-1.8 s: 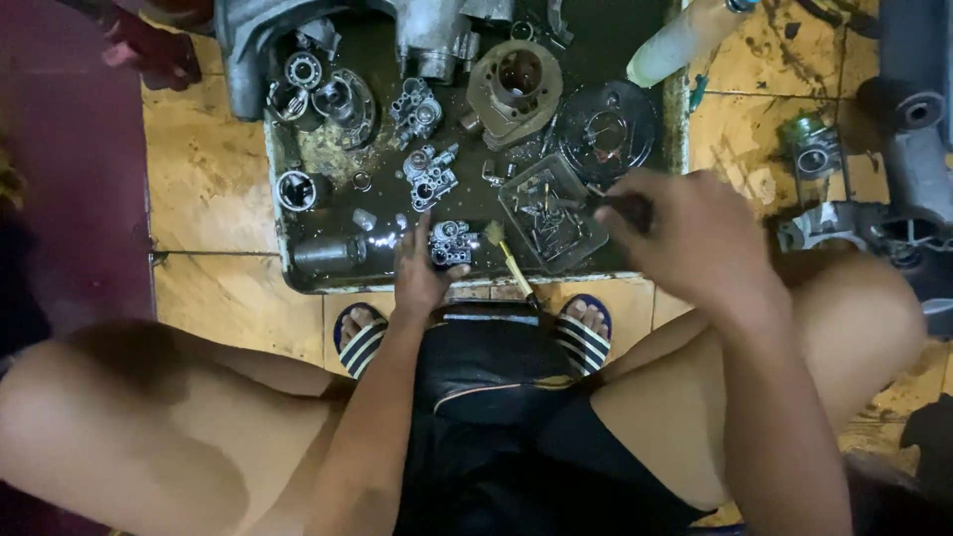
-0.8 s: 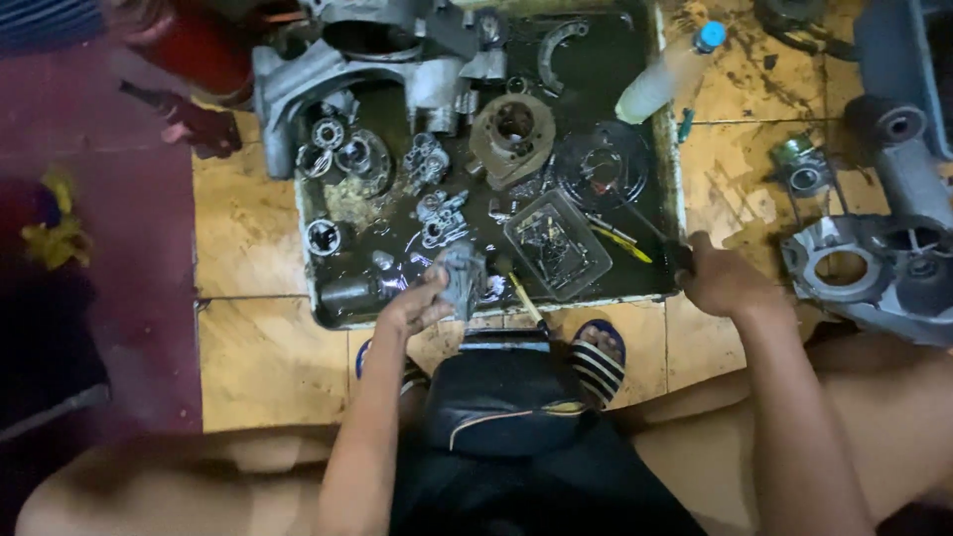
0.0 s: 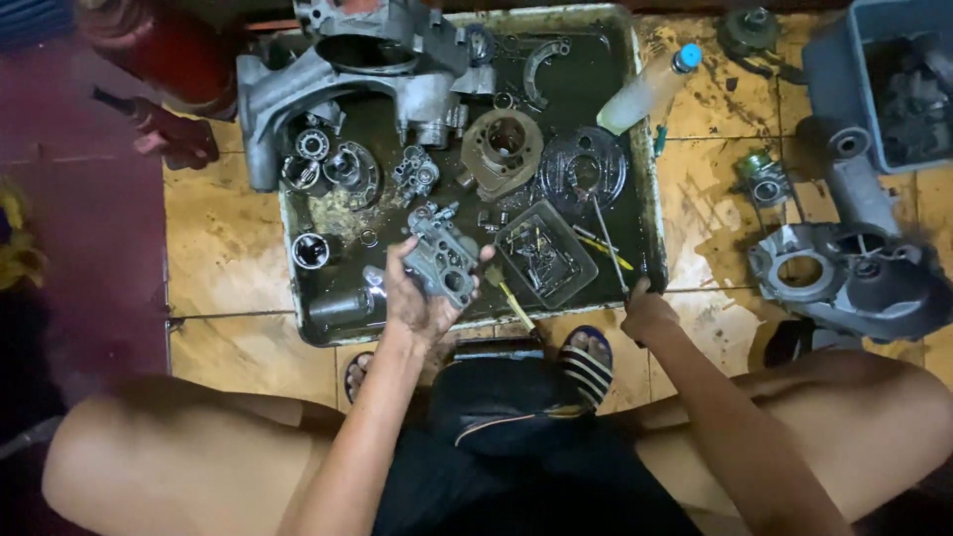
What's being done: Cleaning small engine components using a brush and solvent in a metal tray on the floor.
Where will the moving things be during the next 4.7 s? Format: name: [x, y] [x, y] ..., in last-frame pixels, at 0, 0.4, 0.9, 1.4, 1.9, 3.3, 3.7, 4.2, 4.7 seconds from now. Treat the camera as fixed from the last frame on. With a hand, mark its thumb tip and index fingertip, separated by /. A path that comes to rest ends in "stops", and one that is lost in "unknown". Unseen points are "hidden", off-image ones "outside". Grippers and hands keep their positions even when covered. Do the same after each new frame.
grey metal carburetor body: [442, 265] [437, 260] [464, 265] [442, 244] [439, 158] [477, 214] [486, 232] [477, 242] [469, 247]
yellow paintbrush with black handle tip: [512, 302] [509, 298] [512, 272] [519, 223] [574, 150] [623, 163] [613, 213] [621, 214] [565, 229]
left hand: [411, 233]/[458, 227] [408, 232]/[453, 218] [444, 231]/[461, 240] [412, 205]/[459, 200] [412, 95]/[465, 126] [432, 133]/[495, 160] [453, 167]/[487, 200] [444, 190]/[485, 212] [432, 190]/[480, 219]
right hand: [636, 322]/[647, 288] [527, 341]/[524, 319] [499, 295]/[513, 290] [513, 247]/[509, 236] [585, 150]/[578, 148] [654, 163]/[635, 158] [642, 223]/[628, 200] [642, 213]/[621, 201] [581, 240]/[573, 230]

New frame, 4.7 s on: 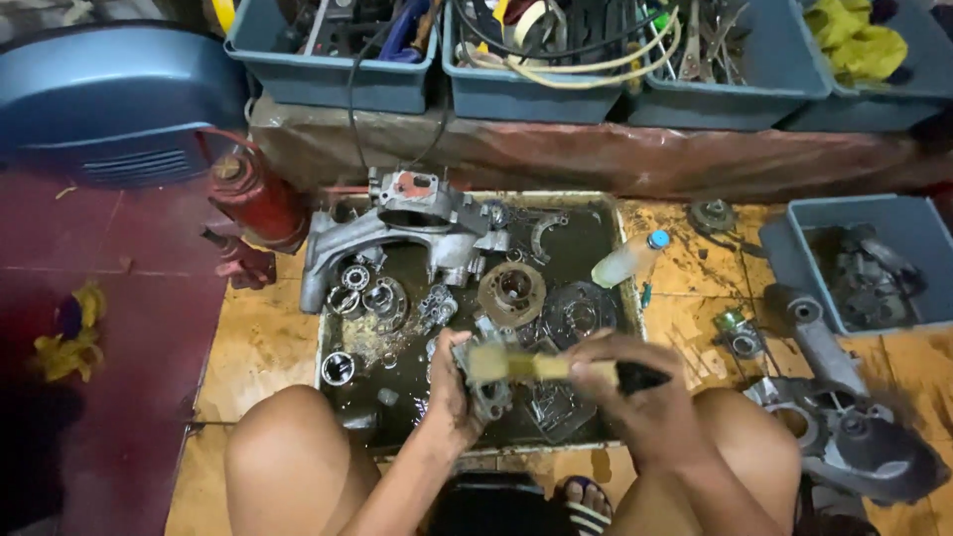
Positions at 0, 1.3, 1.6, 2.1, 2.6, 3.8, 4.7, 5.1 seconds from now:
grey metal carburetor body: [485, 375] [459, 338] [455, 339] [463, 326] [445, 327] [448, 348] [443, 340] [450, 340]
yellow paintbrush with black handle tip: [563, 368] [507, 350] [529, 343] [539, 301] [557, 306] [473, 390] [554, 281] [552, 282]
left hand: [460, 327]/[496, 352] [446, 307]/[469, 319] [440, 307]/[466, 318] [445, 294]/[470, 309] [423, 301]/[451, 313] [426, 316]/[456, 318] [409, 295]/[462, 312] [415, 292]/[464, 308]
right hand: [575, 377]/[569, 369] [501, 364]/[496, 350] [528, 357]/[526, 343] [541, 285]/[532, 294] [559, 288]/[556, 307] [466, 404]/[476, 394] [563, 273]/[555, 274] [558, 277]/[549, 277]

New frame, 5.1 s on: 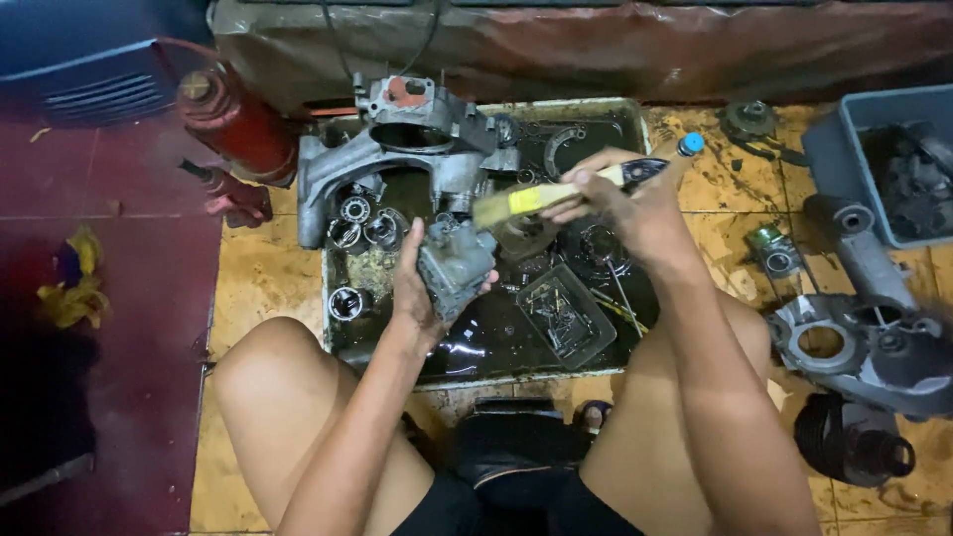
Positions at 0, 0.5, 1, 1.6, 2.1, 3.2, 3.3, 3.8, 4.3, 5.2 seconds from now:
grey metal carburetor body: [456, 268] [454, 260] [449, 262] [450, 264] [457, 265] [451, 261] [450, 256] [449, 245] [449, 241] [454, 247]
yellow paintbrush with black handle tip: [569, 191] [506, 262] [520, 272] [519, 251] [562, 217] [501, 260] [506, 260] [490, 280] [500, 274] [516, 253]
left hand: [412, 215]/[469, 233] [414, 206]/[452, 217] [410, 207]/[445, 217] [412, 214]/[453, 230] [420, 212]/[469, 226] [426, 217]/[462, 233] [426, 217]/[459, 234] [417, 214]/[457, 221] [413, 198]/[431, 214] [414, 215]/[459, 216]
right hand: [577, 183]/[566, 186] [502, 281]/[492, 270] [524, 307]/[510, 283] [516, 257]/[507, 251] [554, 216]/[551, 211] [490, 270]/[481, 266] [505, 276]/[503, 265] [486, 290]/[478, 289] [489, 280]/[485, 288] [507, 264]/[502, 258]

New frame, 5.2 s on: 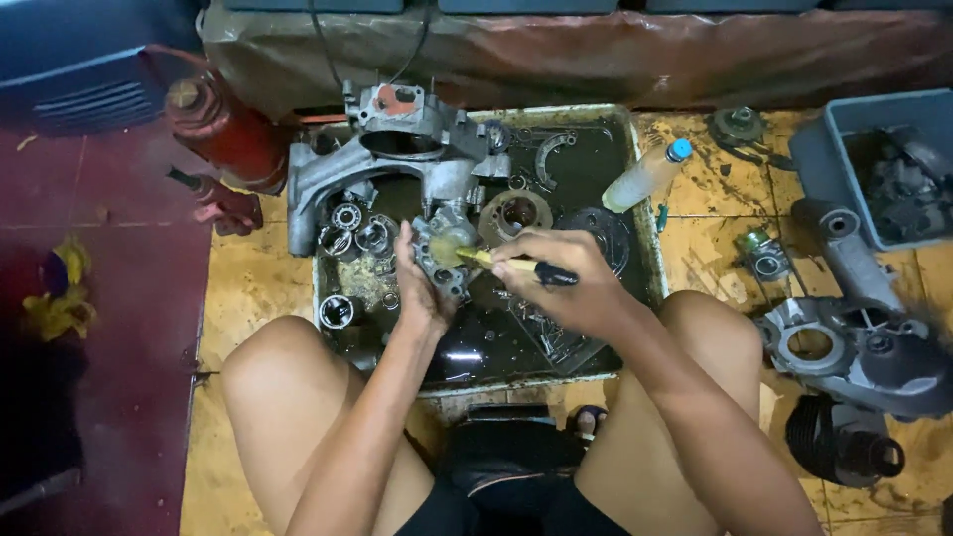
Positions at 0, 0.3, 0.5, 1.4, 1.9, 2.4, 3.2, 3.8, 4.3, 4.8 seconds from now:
yellow paintbrush with black handle tip: [503, 262] [524, 243] [545, 236] [537, 238] [556, 225] [532, 239] [545, 238] [553, 240] [572, 281] [564, 284]
left hand: [403, 223]/[448, 223] [415, 222]/[445, 222] [424, 228]/[453, 227] [423, 226]/[446, 223] [403, 206]/[446, 219] [395, 210]/[430, 222] [421, 206]/[455, 223] [419, 214]/[467, 216] [434, 255]/[477, 223] [416, 237]/[495, 224]
right hand: [495, 273]/[490, 267] [528, 251]/[525, 242] [541, 239]/[537, 231] [530, 237]/[530, 235] [555, 216]/[551, 214] [526, 239]/[528, 232] [541, 243]/[537, 238] [540, 240]/[540, 240] [561, 287]/[558, 286] [561, 297]/[548, 292]

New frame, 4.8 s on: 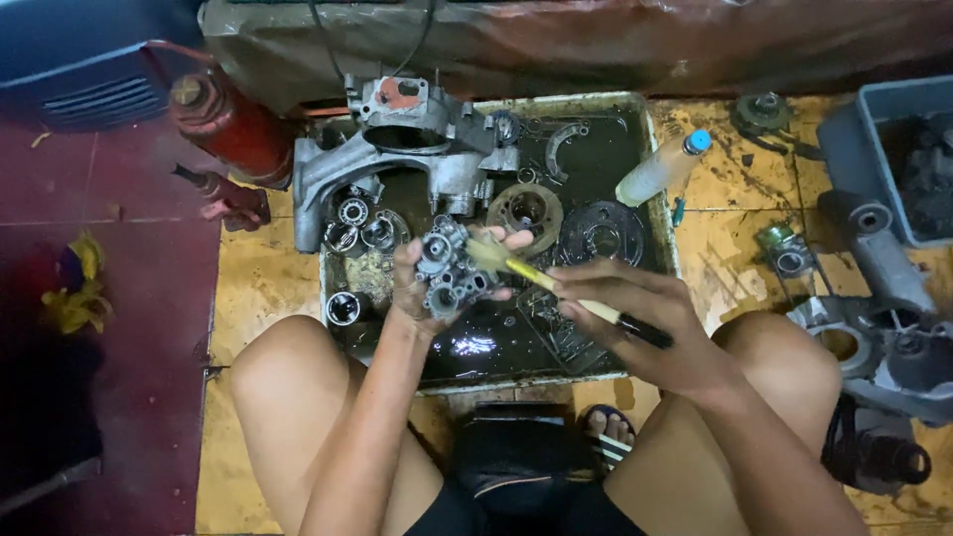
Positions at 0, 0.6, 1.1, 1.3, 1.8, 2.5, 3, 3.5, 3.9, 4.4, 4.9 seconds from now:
grey metal carburetor body: [451, 268] [505, 271] [490, 316] [492, 324] [478, 328] [476, 322] [460, 318] [470, 322] stops
yellow paintbrush with black handle tip: [569, 293] [649, 270] [637, 310] [595, 322] [545, 300] [526, 357] [526, 328] [522, 328] [522, 328] [520, 330] [514, 323]
left hand: [416, 239]/[500, 224] [463, 231]/[508, 231] [445, 281]/[496, 275] [453, 296]/[502, 296] [438, 303]/[476, 296] [445, 298]/[466, 296] [425, 310]/[452, 299] [435, 309]/[465, 299] [439, 314]/[465, 308] [435, 309]/[473, 300] [437, 304]/[469, 296]
right hand: [566, 307]/[552, 301] [634, 268]/[634, 260] [632, 319]/[614, 305] [597, 333]/[580, 332] [540, 315]/[533, 312] [516, 356]/[514, 351] [528, 328]/[521, 322] [519, 326]/[516, 322] [522, 328]/[518, 322] [516, 332]/[504, 328] [508, 329]/[497, 321]

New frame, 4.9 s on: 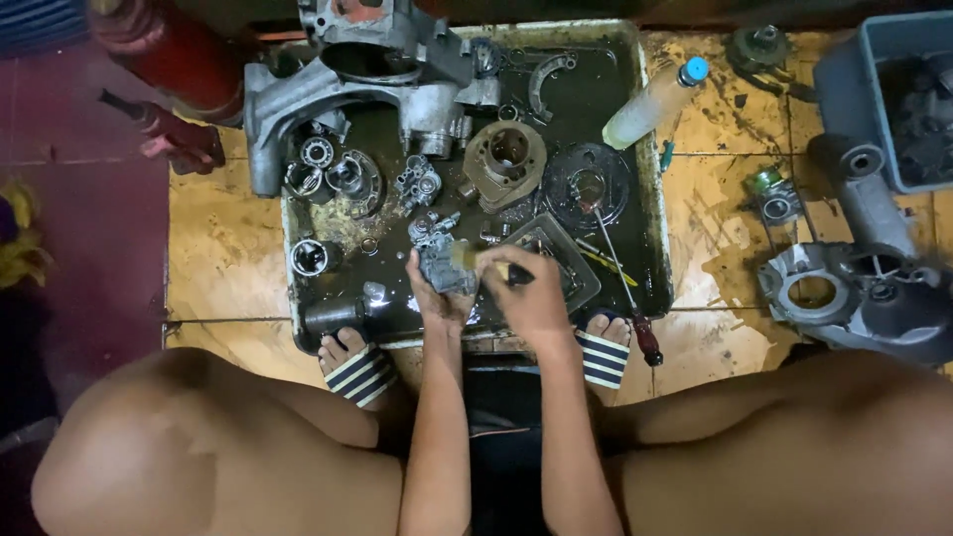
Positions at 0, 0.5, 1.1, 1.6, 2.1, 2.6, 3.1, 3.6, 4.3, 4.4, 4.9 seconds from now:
yellow paintbrush with black handle tip: [491, 265] [492, 269] [497, 263] [509, 272] [498, 272] [511, 259] [519, 269] [520, 276] [528, 259] [514, 274] [527, 271]
left hand: [411, 249]/[446, 241] [412, 250]/[445, 241] [416, 252]/[444, 248] [429, 250]/[445, 247] [435, 256]/[447, 254] [410, 247]/[448, 260] [397, 258]/[456, 244] [418, 253]/[459, 245] [401, 254]/[434, 249] [405, 254]/[438, 253] [426, 252]/[466, 244]
right hand: [485, 271]/[473, 263] [484, 269]/[471, 265] [493, 265]/[485, 255] [504, 274]/[498, 269] [495, 273]/[483, 269] [505, 257]/[501, 254] [501, 284]/[503, 277] [515, 280]/[513, 272] [518, 263]/[511, 251] [509, 279]/[506, 268] [514, 266]/[510, 260]

